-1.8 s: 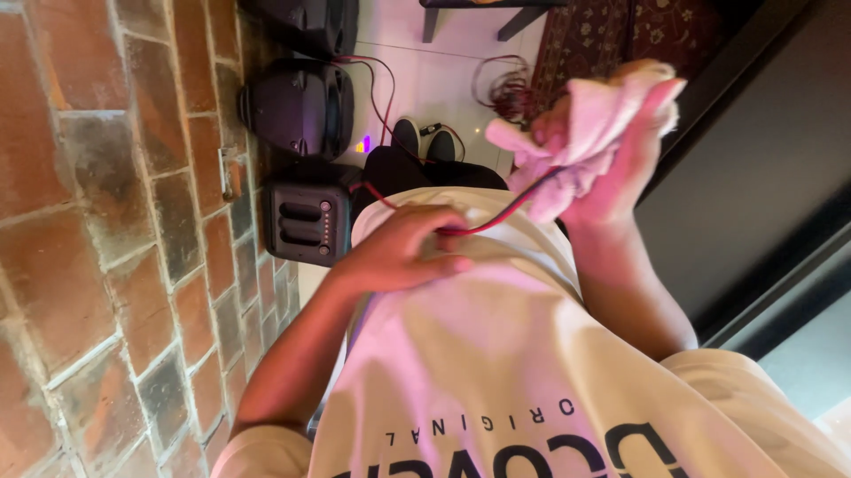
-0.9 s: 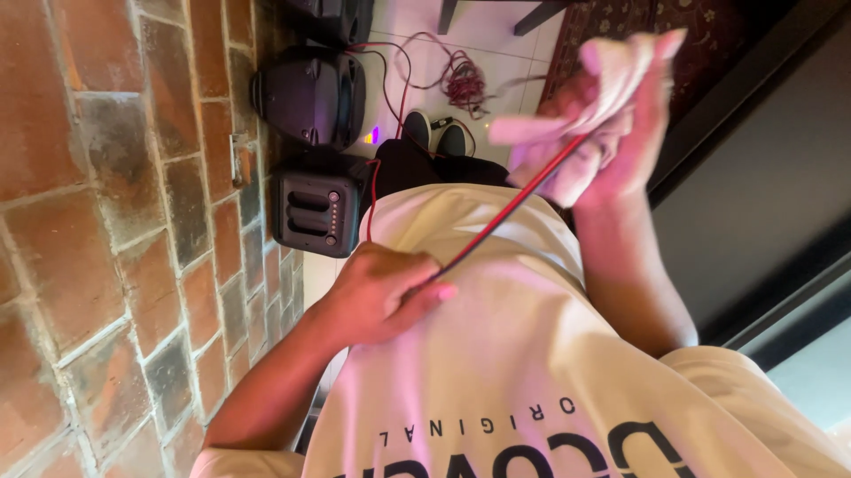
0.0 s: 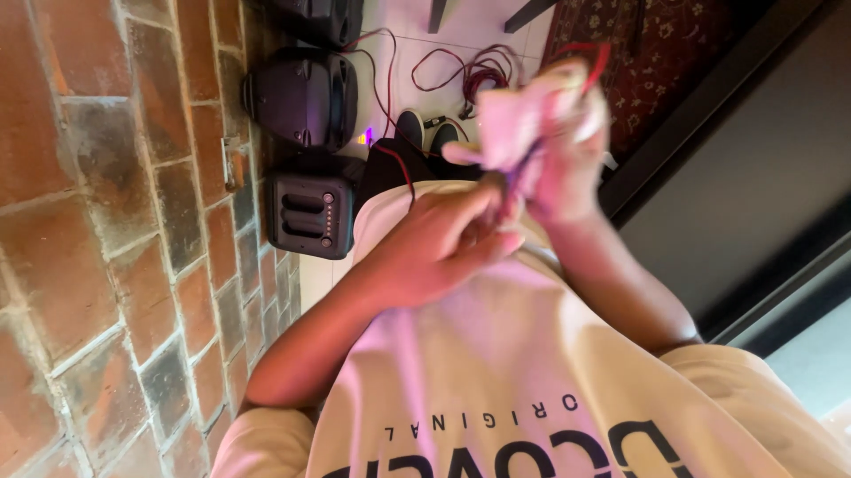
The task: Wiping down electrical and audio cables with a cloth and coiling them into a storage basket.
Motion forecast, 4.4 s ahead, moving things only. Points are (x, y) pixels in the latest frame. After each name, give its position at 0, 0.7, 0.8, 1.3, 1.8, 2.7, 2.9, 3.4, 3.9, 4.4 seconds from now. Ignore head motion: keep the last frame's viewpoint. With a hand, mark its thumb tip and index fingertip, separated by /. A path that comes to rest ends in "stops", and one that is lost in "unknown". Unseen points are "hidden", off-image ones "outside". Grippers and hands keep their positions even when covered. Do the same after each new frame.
pale pink cloth: (525, 126) (558, 131) (567, 119) (677, 93) (637, 116) (635, 123) (658, 111) (703, 94) (601, 126) (550, 138)
red and black cable: (516, 175) (522, 172) (518, 171) (527, 177) (518, 166) (522, 190) (525, 184) (530, 182) (536, 189) (516, 164)
left hand: (510, 240)/(498, 230) (488, 206)/(459, 222) (478, 211)/(453, 222) (416, 242)/(383, 250) (432, 221)/(422, 199) (419, 243)/(418, 243) (397, 245)/(399, 243) (378, 240)/(370, 244) (506, 245)/(482, 237) (514, 177)/(497, 189)
right hand: (568, 99)/(540, 113) (649, 44)/(591, 87) (665, 45)/(610, 85) (690, 88)/(758, 11) (767, 74)/(698, 101) (721, 79)/(667, 97) (755, 76)/(708, 78) (764, 60)/(734, 61) (705, 68)/(635, 93) (623, 63)/(551, 98)

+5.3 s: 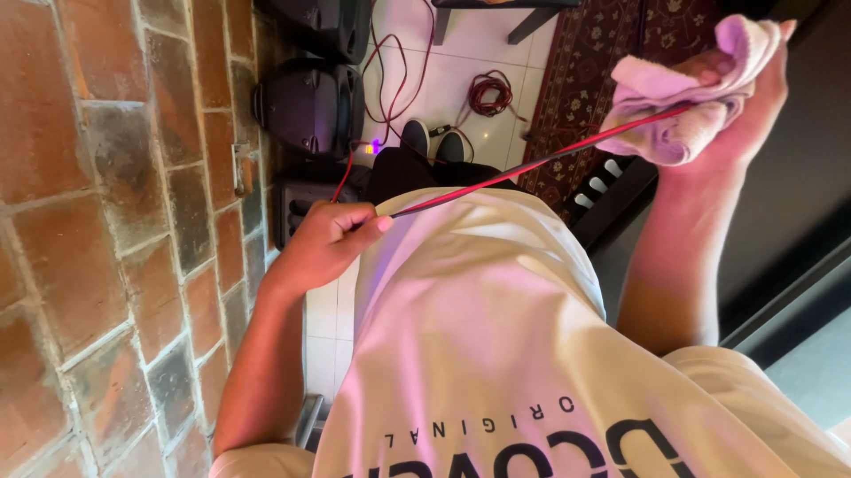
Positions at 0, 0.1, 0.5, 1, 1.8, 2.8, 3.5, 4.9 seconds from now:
pale pink cloth: (689, 96) (692, 90) (616, 114) (562, 146) (650, 102) (537, 136) (615, 118) (496, 147)
red and black cable: (532, 166) (528, 166) (539, 180) (522, 179) (513, 171) (515, 165) (522, 181) (500, 132)
left hand: (389, 221)/(359, 236) (396, 226)/(374, 231) (476, 220)/(471, 206) (491, 207)/(474, 216) (373, 232)/(362, 248) (507, 184)/(500, 185) (430, 233)/(419, 240) (474, 159)/(476, 170)
right hand: (779, 36)/(738, 82) (785, 32)/(747, 67) (715, 45)/(682, 79) (630, 57)/(597, 111) (756, 41)/(705, 88) (606, 66)/(540, 102) (727, 55)/(674, 89) (592, 94)/(498, 110)

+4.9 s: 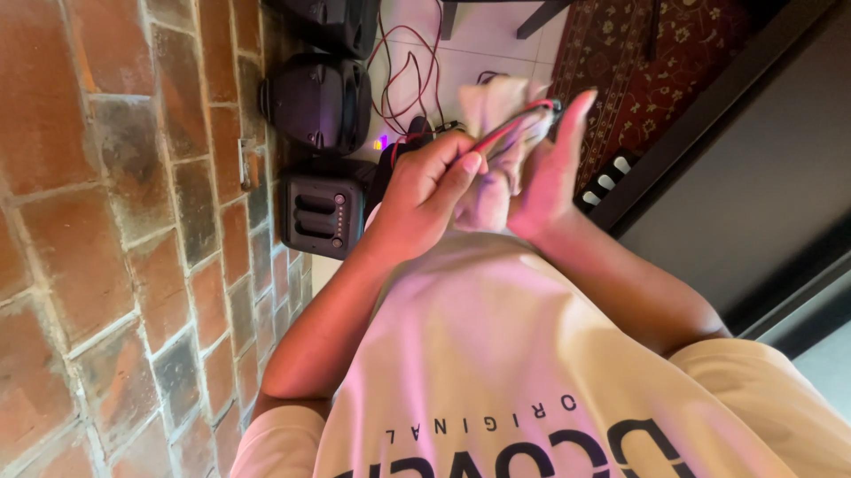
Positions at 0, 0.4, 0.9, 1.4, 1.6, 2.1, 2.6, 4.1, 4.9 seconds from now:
pale pink cloth: (499, 146) (506, 149) (500, 154) (522, 121) (533, 111) (520, 126) (498, 125) (554, 113) (545, 126)
red and black cable: (503, 131) (498, 143) (478, 149) (490, 185) (492, 188) (485, 196) (459, 122) (496, 162) (499, 151)
left hand: (476, 158)/(477, 169) (453, 172)/(461, 178) (435, 187)/(432, 197) (443, 243)/(425, 242) (440, 249)/(421, 249) (456, 236)/(442, 207) (460, 133)/(450, 127) (423, 208)/(425, 191) (486, 210)/(452, 200)
right hand: (597, 93)/(500, 109) (589, 97)/(512, 128) (594, 92)/(506, 103) (591, 48)/(515, 81) (600, 39)/(539, 82) (561, 62)/(538, 65) (553, 69)/(495, 87) (606, 46)/(580, 38) (585, 41)/(543, 49)

